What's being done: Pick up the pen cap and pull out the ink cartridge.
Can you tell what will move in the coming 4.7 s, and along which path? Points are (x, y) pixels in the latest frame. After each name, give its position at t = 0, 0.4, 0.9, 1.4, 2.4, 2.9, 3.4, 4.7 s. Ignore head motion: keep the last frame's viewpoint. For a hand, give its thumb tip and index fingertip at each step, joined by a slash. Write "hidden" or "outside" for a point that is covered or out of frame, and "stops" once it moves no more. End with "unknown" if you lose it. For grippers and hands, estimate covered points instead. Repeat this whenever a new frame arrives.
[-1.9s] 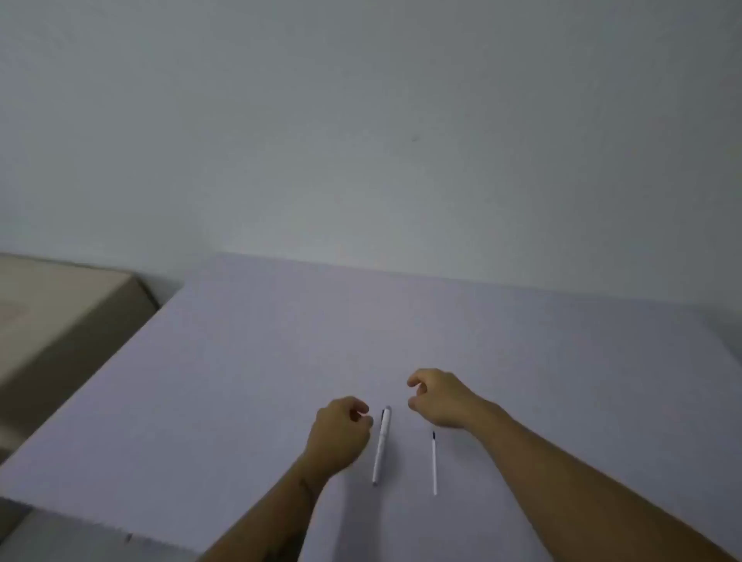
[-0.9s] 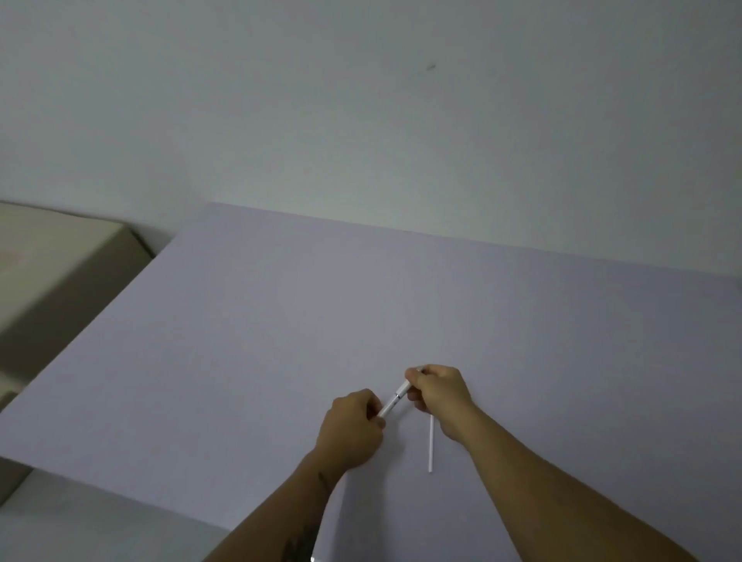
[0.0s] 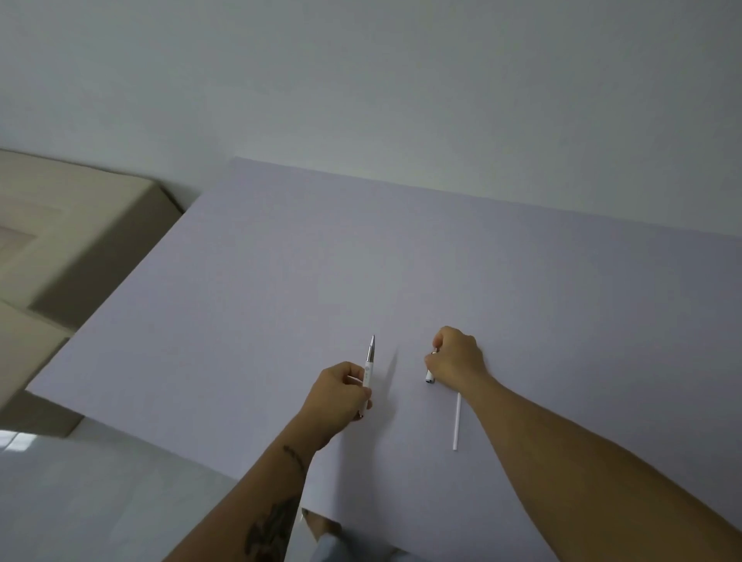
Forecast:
white pen barrel: (366, 385) (373, 369) (371, 353) (373, 339) (375, 345) (364, 351) (359, 357) (357, 356)
silver pen tip: (371, 350) (383, 337) (397, 334) (402, 322) (403, 330) (397, 327) (388, 325) (386, 324)
left hand: (363, 395)/(366, 388) (371, 378)/(373, 376) (371, 356)/(376, 356) (373, 338)/(378, 340) (372, 342)/(378, 346) (366, 352)/(374, 357) (365, 349)/(377, 362) (364, 346)/(374, 359)
right hand: (438, 360)/(435, 352) (431, 347)/(425, 345) (405, 330)/(401, 334) (406, 315)/(396, 324) (405, 323)/(401, 327) (401, 330)/(385, 324) (392, 328)/(377, 324) (383, 319)/(377, 326)

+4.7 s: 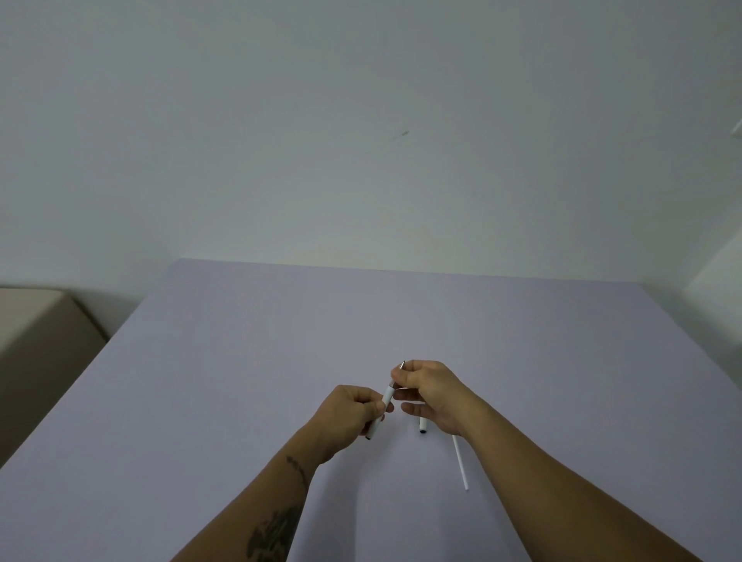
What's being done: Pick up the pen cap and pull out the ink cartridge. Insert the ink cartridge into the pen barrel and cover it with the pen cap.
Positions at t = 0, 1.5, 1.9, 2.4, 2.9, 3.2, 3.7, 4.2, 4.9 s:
white pen barrel: (381, 409) (386, 414) (388, 420) (391, 424) (391, 429) (391, 426) (381, 420) (396, 405) (397, 422)
silver pen tip: (397, 377) (403, 379) (406, 383) (410, 388) (410, 391) (411, 390) (415, 362) (446, 385) (439, 423)
clear ink cartridge with dark ink: hidden hidden hidden hidden hidden hidden (398, 390) (404, 374) (403, 397)
left hand: (380, 402)/(392, 411) (386, 407)/(395, 415) (390, 413)/(394, 419) (396, 417)/(398, 424) (395, 422)/(397, 430) (395, 419)/(397, 426) (383, 412)/(389, 418) (398, 396)/(402, 404) (399, 416)/(403, 422)
right hand: (393, 373)/(389, 380) (398, 381)/(393, 382) (407, 388)/(394, 383) (409, 393)/(399, 386) (414, 397)/(399, 391) (414, 393)/(400, 390) (419, 363)/(408, 360) (447, 381)/(441, 384) (441, 417)/(448, 421)

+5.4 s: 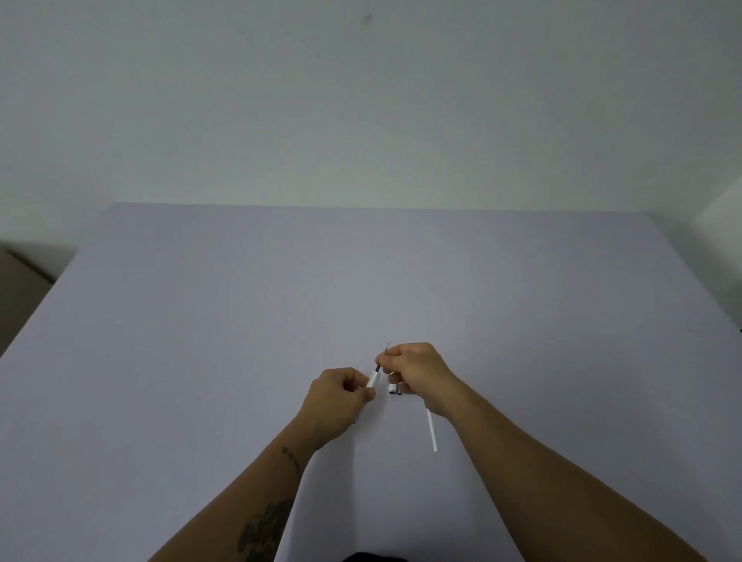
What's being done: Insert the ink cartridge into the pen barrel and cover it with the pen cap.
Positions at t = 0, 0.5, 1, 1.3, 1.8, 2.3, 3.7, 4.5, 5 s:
white pen barrel: (368, 390) (372, 392) (379, 406) (375, 409) (371, 416) (374, 422) (345, 397) (348, 405) (338, 408)
silver pen tip: (408, 385) (404, 384) (404, 384) (404, 384) (404, 384) hidden hidden (388, 356) (379, 366)
white ink cartridge: (431, 423) (431, 423) (431, 423) (430, 420) (425, 411) (405, 373) (347, 371) (363, 380) (356, 384)
clear ink cartridge with dark ink: (378, 367) (446, 391) (453, 417) hidden hidden hidden hidden hidden hidden
left hand: (370, 386)/(369, 391) (372, 391)/(375, 398) (376, 406)/(382, 411) (373, 412)/(378, 417) (368, 419)/(373, 424) (370, 421)/(380, 424) (343, 392)/(349, 395) (344, 404)/(355, 405) (333, 407)/(347, 409)
right hand: (381, 362)/(378, 365) (448, 373)/(447, 381) (452, 399)/(459, 401) (432, 400)/(442, 408) (427, 410)/(434, 417) (413, 373)/(406, 382) (401, 366)/(411, 373) (396, 352)/(395, 349) (390, 360)/(386, 356)

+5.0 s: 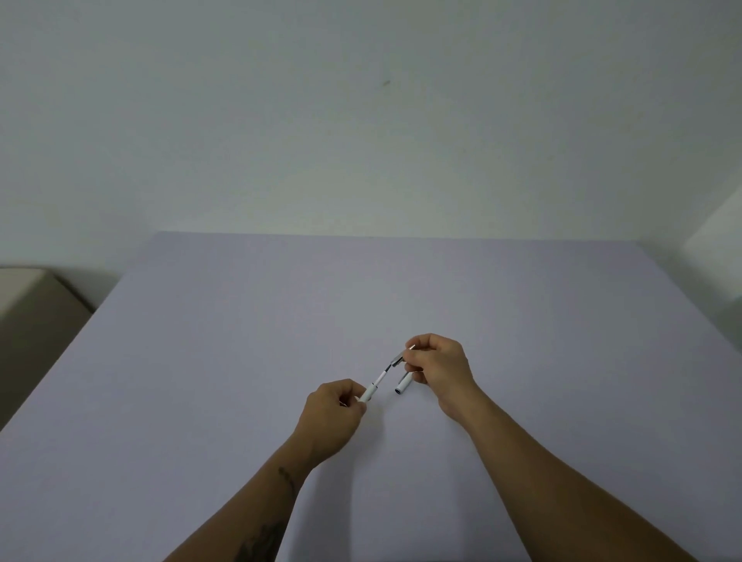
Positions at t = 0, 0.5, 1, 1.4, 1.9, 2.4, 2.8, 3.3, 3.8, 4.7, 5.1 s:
white pen barrel: (363, 400) (356, 389) (359, 394) (360, 393) (362, 397) (371, 413) (376, 412) (374, 417) (373, 415) (369, 403) (366, 404)
silver pen tip: (400, 358) (381, 370) (382, 378) (384, 372) (383, 374) (382, 373) (382, 369) (382, 375) (381, 372) (384, 364) (379, 363)
left hand: (358, 398)/(370, 401) (354, 387)/(364, 386) (354, 391)/(367, 394) (356, 394)/(366, 396) (358, 399)/(369, 401) (369, 408)/(379, 409) (376, 408)/(381, 410) (377, 416)/(374, 416) (376, 412)/(373, 413) (376, 400)/(371, 402) (371, 398)/(367, 401)
right hand: (408, 356)/(405, 351) (389, 368)/(386, 364) (381, 364)/(394, 382) (391, 374)/(386, 371) (383, 358)/(389, 378) (377, 366)/(380, 370) (386, 361)/(372, 363) (373, 367)/(383, 375) (381, 367)/(374, 373) (380, 359)/(385, 366) (383, 362)/(367, 361)

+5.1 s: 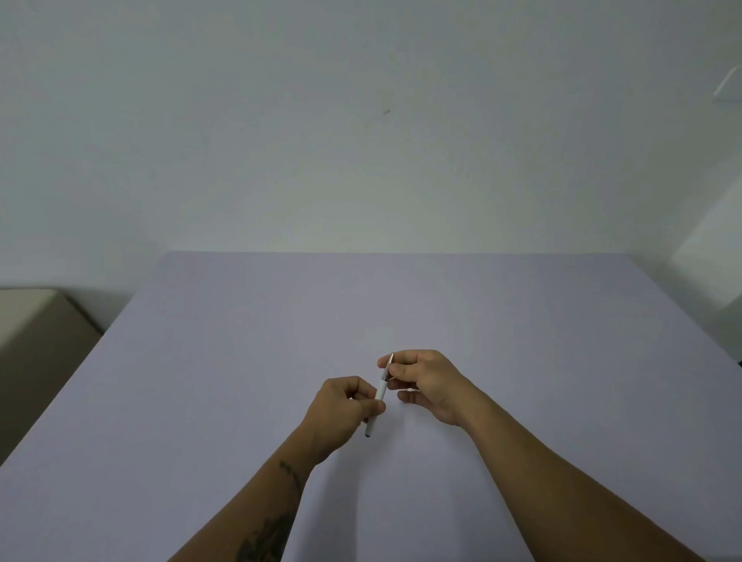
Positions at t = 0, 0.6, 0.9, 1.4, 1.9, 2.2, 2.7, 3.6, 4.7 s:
white pen cap: (407, 396) (407, 396) (407, 396) (407, 396) (407, 396) (407, 396) (407, 396) (407, 396) (408, 341)
right hand: (391, 367)/(376, 366) (382, 367)/(384, 375) (387, 368)/(381, 373) (386, 361)/(374, 367) (380, 363)/(391, 371) (387, 364)/(375, 367) (386, 362)/(398, 370) (408, 361)/(406, 359) (415, 346)/(408, 337)

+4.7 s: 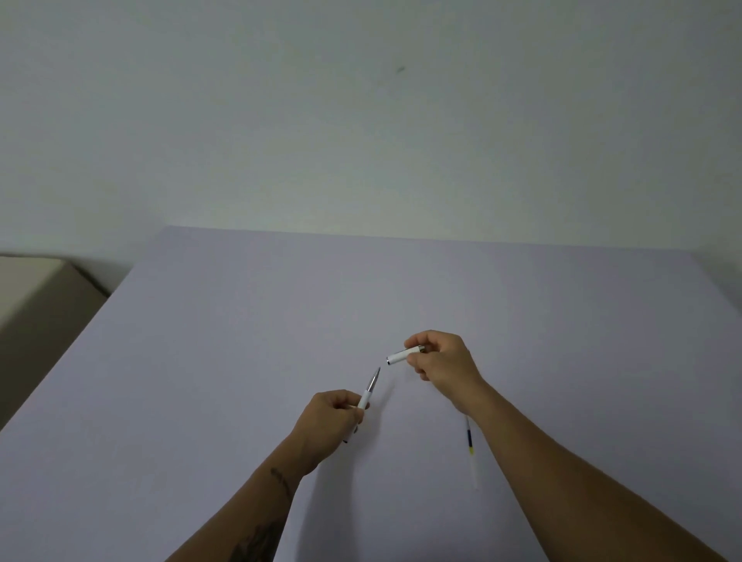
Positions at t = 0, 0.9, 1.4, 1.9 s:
white pen barrel: (358, 414) (359, 399) (393, 395) (413, 471)
white pen cap: (405, 353) (394, 363) (422, 349) (415, 415)
left hand: (357, 417)/(369, 415) (358, 401)/(367, 399) (373, 401)/(375, 382) (346, 461)/(332, 413)
right hand: (413, 361)/(405, 350) (398, 359)/(395, 359) (405, 361)/(399, 365) (411, 433)/(411, 423)

